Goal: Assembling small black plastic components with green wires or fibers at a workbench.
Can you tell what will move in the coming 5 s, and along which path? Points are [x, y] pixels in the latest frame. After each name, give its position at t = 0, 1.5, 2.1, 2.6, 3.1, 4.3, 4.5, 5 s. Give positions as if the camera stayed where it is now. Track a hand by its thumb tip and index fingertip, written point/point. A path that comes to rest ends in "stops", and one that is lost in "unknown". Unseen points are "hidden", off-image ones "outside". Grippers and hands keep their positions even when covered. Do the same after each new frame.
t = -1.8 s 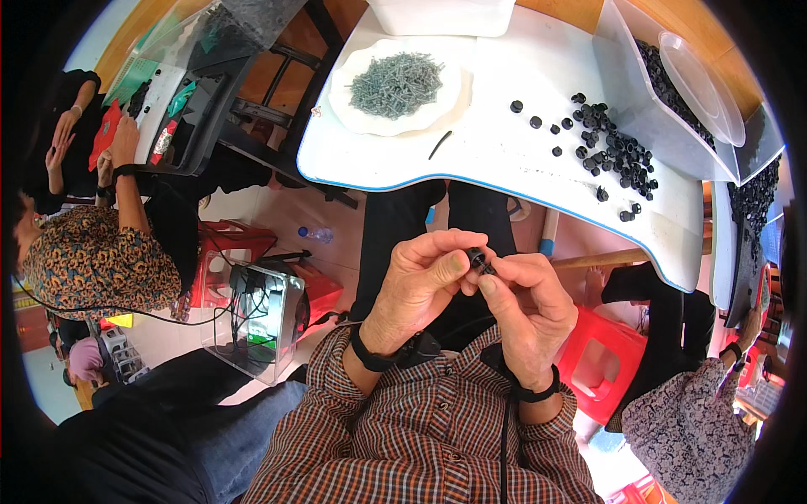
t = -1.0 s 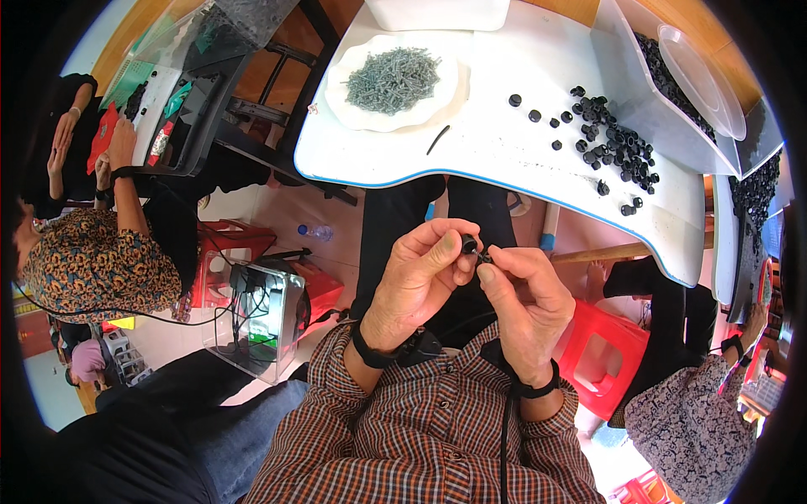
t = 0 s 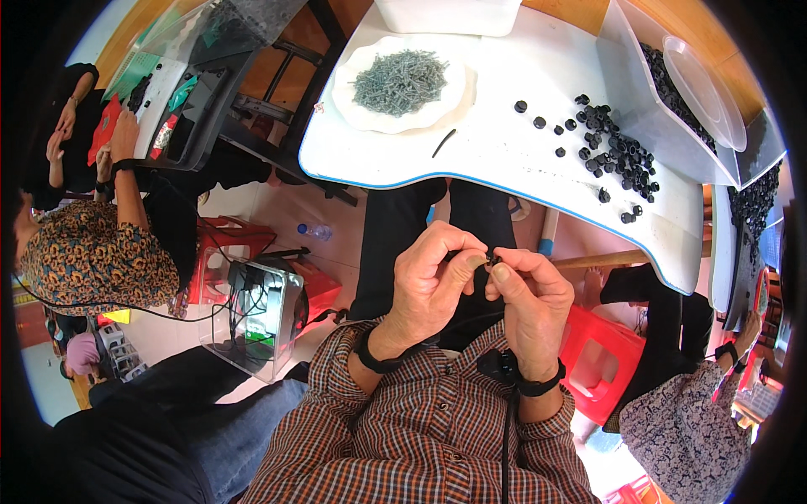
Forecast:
round black plastic cap: [450, 257] [464, 234] [487, 234] [497, 243] [496, 250] [506, 256] [511, 259] [512, 265]
small black plastic insert: [493, 258] [507, 249] [518, 268] [532, 273] [523, 281] [519, 266] stops
left hand: [480, 252]/[478, 249] [447, 222]/[479, 210] [470, 235]/[485, 214] [477, 243]/[500, 222] [477, 254]/[499, 226] [490, 254]/[506, 236] [496, 257]/[512, 242] [503, 260]/[514, 253]
right hand: [500, 271]/[501, 251] [509, 262]/[516, 241] [521, 278]/[527, 255] [536, 286]/[541, 262] [521, 295]/[534, 273] [515, 281]/[531, 260] stops

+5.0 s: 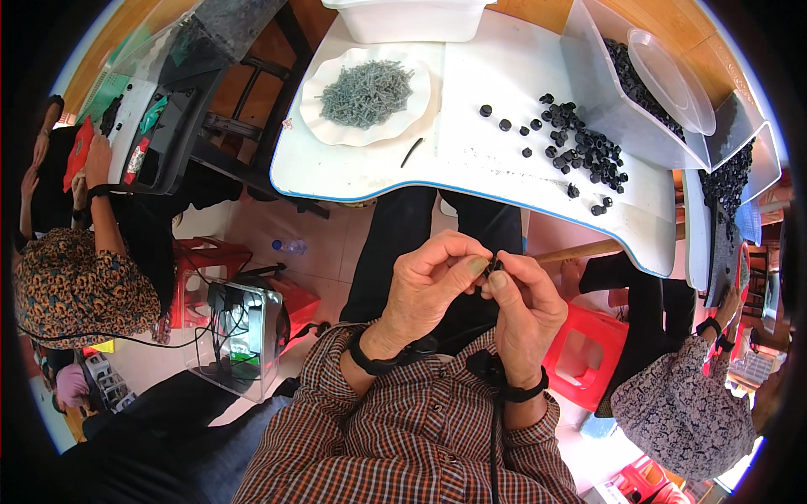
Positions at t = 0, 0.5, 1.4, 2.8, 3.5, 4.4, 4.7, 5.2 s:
round black plastic cap: [487, 266] [490, 267] [473, 255] [481, 264] [486, 267] stops
left hand: [477, 262]/[487, 255] [480, 263]/[490, 255] [451, 254]/[472, 233] [465, 266]/[482, 248] [471, 269]/[485, 252] stops

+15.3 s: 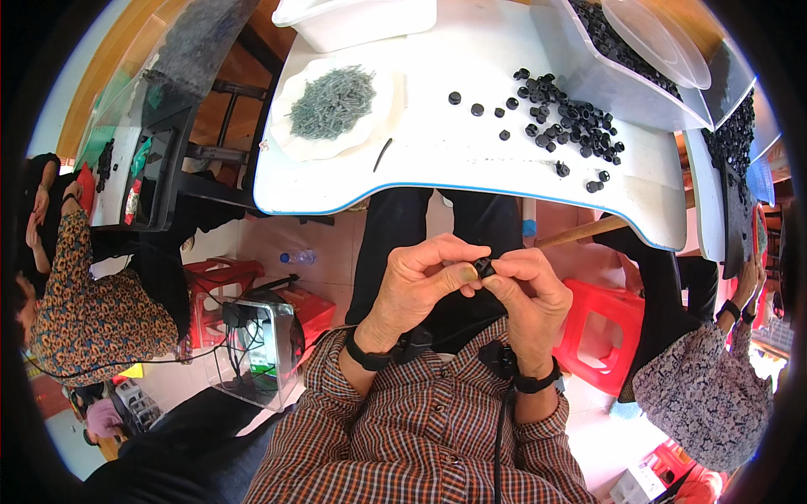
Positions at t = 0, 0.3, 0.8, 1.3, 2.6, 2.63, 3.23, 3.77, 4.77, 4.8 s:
round black plastic cap: [483, 267] [488, 272] [489, 277] [486, 280] [469, 282] [469, 280] [467, 279] [470, 295] [472, 281] [472, 281]
small black plastic insert: [487, 270] [491, 274] [491, 278] [489, 281] [472, 283] [471, 281] [470, 280] [473, 296] [475, 282] [475, 282]
left hand: [472, 271]/[484, 251] [477, 278]/[487, 254] [478, 284]/[488, 261] [477, 286]/[487, 266] [460, 288]/[470, 270] [459, 285]/[469, 267] [457, 284]/[465, 265] [461, 298]/[473, 282] [464, 292]/[470, 267] [465, 293]/[470, 268]
right hand: [488, 278]/[496, 266] [488, 281]/[497, 268] [486, 289]/[500, 277] [483, 292]/[499, 280] [470, 294]/[480, 279] [470, 291]/[479, 277] [469, 289]/[474, 274] [469, 300]/[481, 286] [475, 289]/[482, 275] [476, 290]/[483, 276]

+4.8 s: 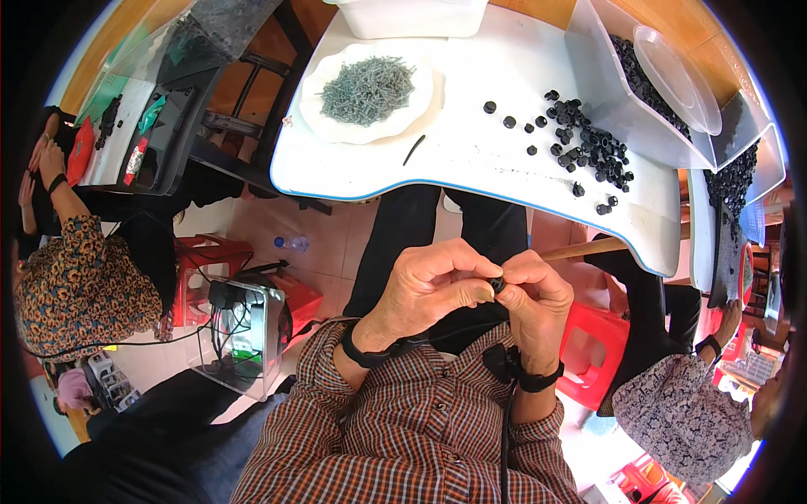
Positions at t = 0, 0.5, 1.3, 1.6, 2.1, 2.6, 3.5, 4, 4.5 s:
round black plastic cap: [496, 283] [499, 287] [496, 284] [497, 281] [490, 283] [490, 296] [493, 291] [495, 273] [503, 266]
small black plastic insert: [498, 285] [501, 288] [497, 285] [498, 283] [492, 283] [490, 296] [493, 291] [496, 273] [504, 267]
left hand: [488, 294]/[496, 271] [493, 299]/[500, 274] [486, 275]/[491, 272] [486, 281]/[497, 269] [480, 277]/[494, 271] [482, 287]/[498, 282] [482, 281]/[493, 276] [477, 260]/[495, 252] [488, 262]/[508, 251]
right hand: [497, 292]/[505, 279] [500, 292]/[509, 281] [502, 287]/[503, 273] [497, 295]/[508, 279] [489, 294]/[505, 273] [485, 306]/[511, 285] [483, 302]/[517, 284] [494, 285]/[536, 257] [505, 284]/[528, 275]

